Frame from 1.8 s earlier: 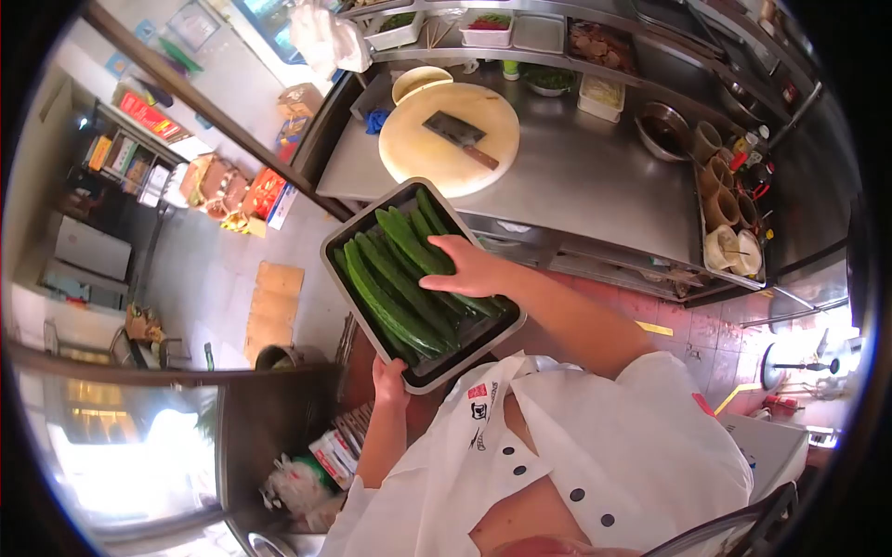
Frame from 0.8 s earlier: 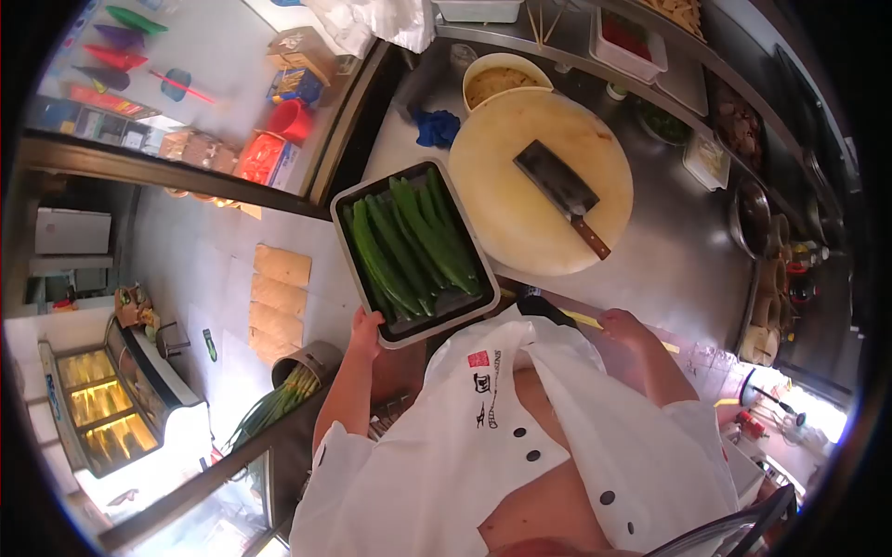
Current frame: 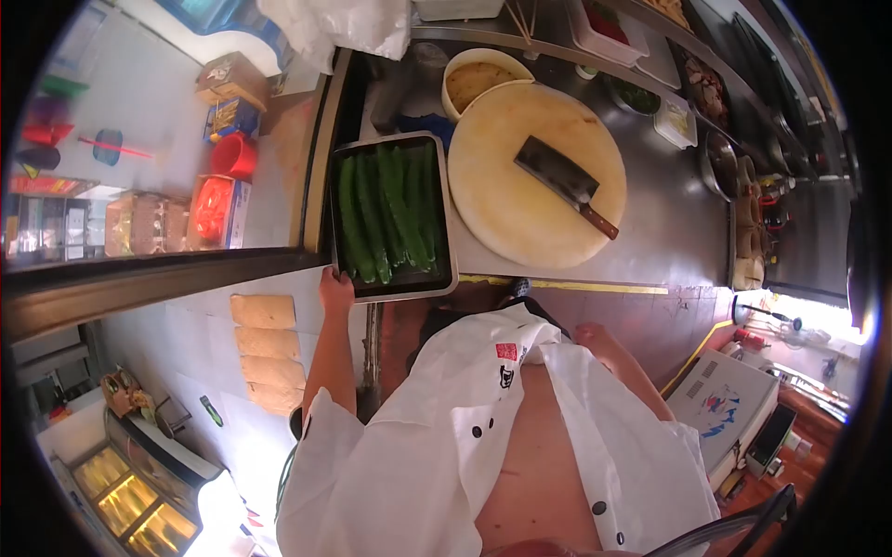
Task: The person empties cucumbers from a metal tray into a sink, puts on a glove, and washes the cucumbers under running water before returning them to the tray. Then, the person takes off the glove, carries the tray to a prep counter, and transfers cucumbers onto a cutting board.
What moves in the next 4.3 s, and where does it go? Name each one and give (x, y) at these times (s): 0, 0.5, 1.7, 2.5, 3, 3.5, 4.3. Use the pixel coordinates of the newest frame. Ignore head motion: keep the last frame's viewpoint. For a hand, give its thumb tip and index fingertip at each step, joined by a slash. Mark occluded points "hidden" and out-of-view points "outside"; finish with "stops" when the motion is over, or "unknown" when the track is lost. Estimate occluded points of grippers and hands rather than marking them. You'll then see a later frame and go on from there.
cleaver with wooden handle: (566, 181) (566, 181) (570, 171) (582, 151) stops
left hand: (346, 275)/(335, 270) (415, 226)/(376, 220) (493, 227)/(469, 210) (420, 233)/(366, 213) (390, 214)/(361, 215) (422, 228)/(388, 209) (422, 237)/(387, 221)
right hand: (575, 333)/(575, 331) (592, 314)/(593, 310) (607, 213)/(619, 208) (585, 233)/(592, 213) (565, 245)/(566, 227) (563, 249)/(563, 234) (556, 255)/(554, 248)

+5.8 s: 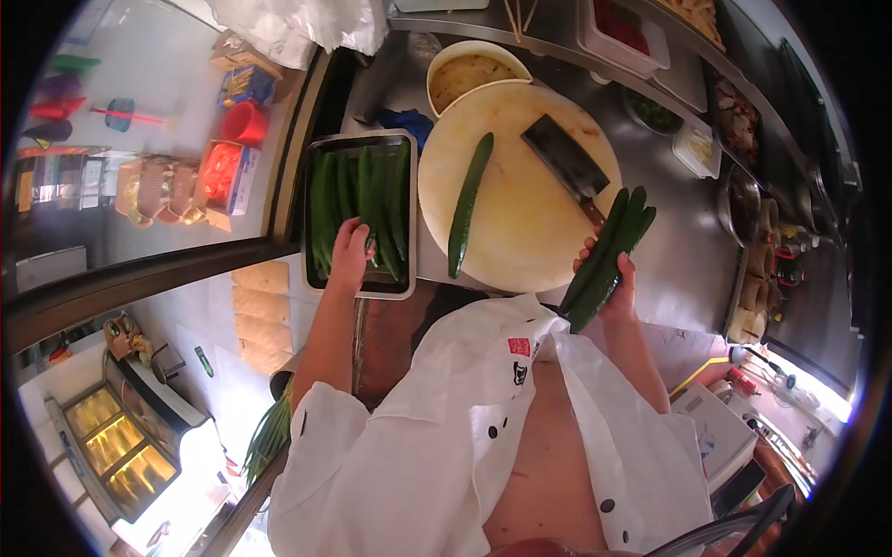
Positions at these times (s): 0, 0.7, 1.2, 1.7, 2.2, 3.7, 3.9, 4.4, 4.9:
bunch of cucumbers: (608, 258) (595, 242) (595, 249) (539, 229) (542, 226) (582, 241) (587, 243) (579, 234) (553, 228)
long curved cucumber: (399, 195) (399, 195) (399, 194) (508, 190) (524, 201) (556, 230) (562, 231) (554, 223) (530, 216)
left hand: (368, 230)/(363, 222) (398, 242)/(383, 229) (404, 207)/(393, 206) (489, 238)/(476, 213) (474, 254)/(467, 217) (400, 231)/(381, 207) (404, 241)/(382, 220) (366, 240)/(342, 219) (370, 227)/(371, 218)
right hand: (626, 253)/(598, 227) (612, 230)/(581, 209) (614, 241)/(583, 218) (551, 215)/(515, 200) (570, 200)/(520, 178) (620, 216)/(568, 190) (627, 220)/(575, 193) (620, 208)/(566, 183) (590, 201)/(528, 189)

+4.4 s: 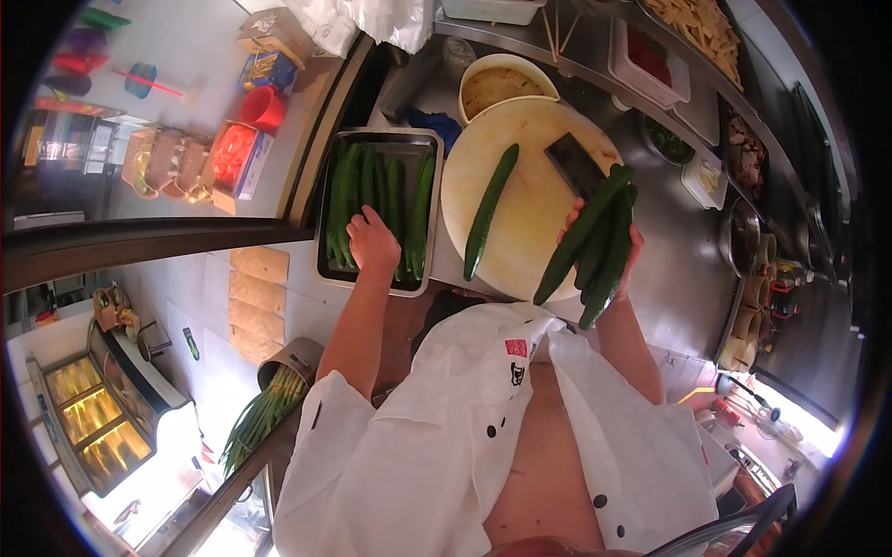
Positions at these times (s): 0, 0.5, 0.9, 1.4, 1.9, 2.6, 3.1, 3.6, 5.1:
bunch of cucumbers: (601, 244) (577, 236) (549, 220) (570, 231) (612, 245) (614, 252) (618, 253) hidden (628, 259)
long curved cucumber: (580, 231) (559, 222) hidden hidden hidden hidden hidden hidden hidden
green cucumber: (341, 202) (353, 197) (538, 201) (557, 227) (607, 241) hidden hidden hidden hidden
short cucumber: hidden hidden hidden hidden hidden (339, 192) (338, 196) (310, 216) hidden
green cucumber: hidden hidden hidden hidden hidden (355, 202) (354, 203) (327, 231) (352, 204)
left hand: (385, 233)/(364, 210) (394, 220)/(394, 212) (517, 256)/(510, 211) (520, 255)/(521, 226) (363, 239)/(339, 221) (366, 236)/(340, 221) (364, 242)/(325, 226) (339, 262)/(314, 245) (376, 210)/(370, 214)
right hand: (640, 222)/(593, 195) (613, 214)/(557, 197) (581, 196)/(532, 179) (613, 214)/(551, 183) (662, 237)/(605, 187) (664, 247)/(608, 192) (669, 246)/(612, 191) unknown

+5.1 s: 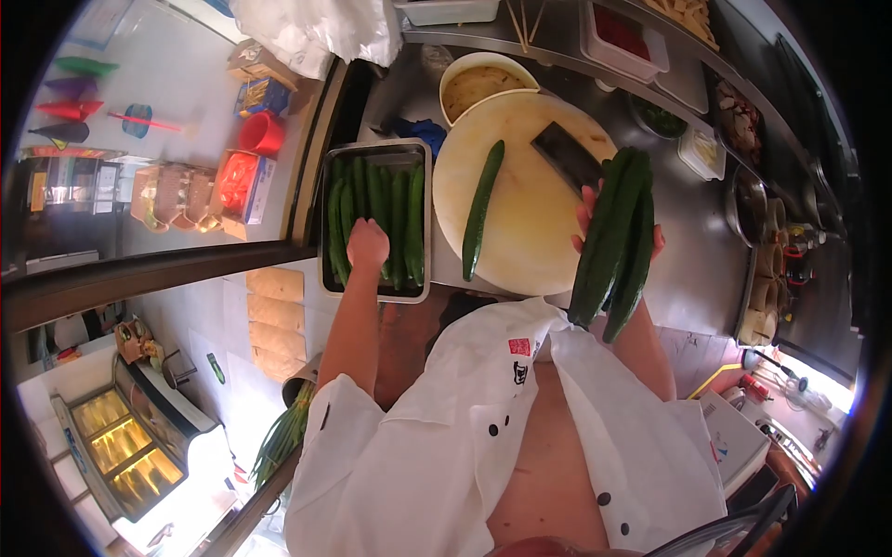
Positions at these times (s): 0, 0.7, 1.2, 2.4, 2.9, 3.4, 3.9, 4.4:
long slender cucumber: (479, 207) (479, 207) (479, 207) (479, 207) (479, 207) (486, 203) (397, 227) hidden
bunch of cucumbers: (616, 242) (616, 250) (616, 255) (614, 256) (632, 257) (638, 265) (641, 265) (605, 248)
short cucumber: hidden (344, 192) (341, 196) (379, 206) (394, 204) (480, 207) (375, 216) (330, 210)
left hand: (372, 222)/(368, 227) (373, 212)/(361, 207) (349, 219)/(334, 217) (388, 230)/(363, 219) (403, 227)/(385, 220) (487, 231)/(463, 222) (400, 250)/(377, 242) (341, 240)/(323, 238)
right hand: (667, 230)/(604, 181) (666, 237)/(606, 189) (667, 245)/(607, 195) (667, 244)/(608, 195) (682, 250)/(630, 200) (687, 260)/(636, 205) (688, 256)/(640, 205) (658, 232)/(593, 185)

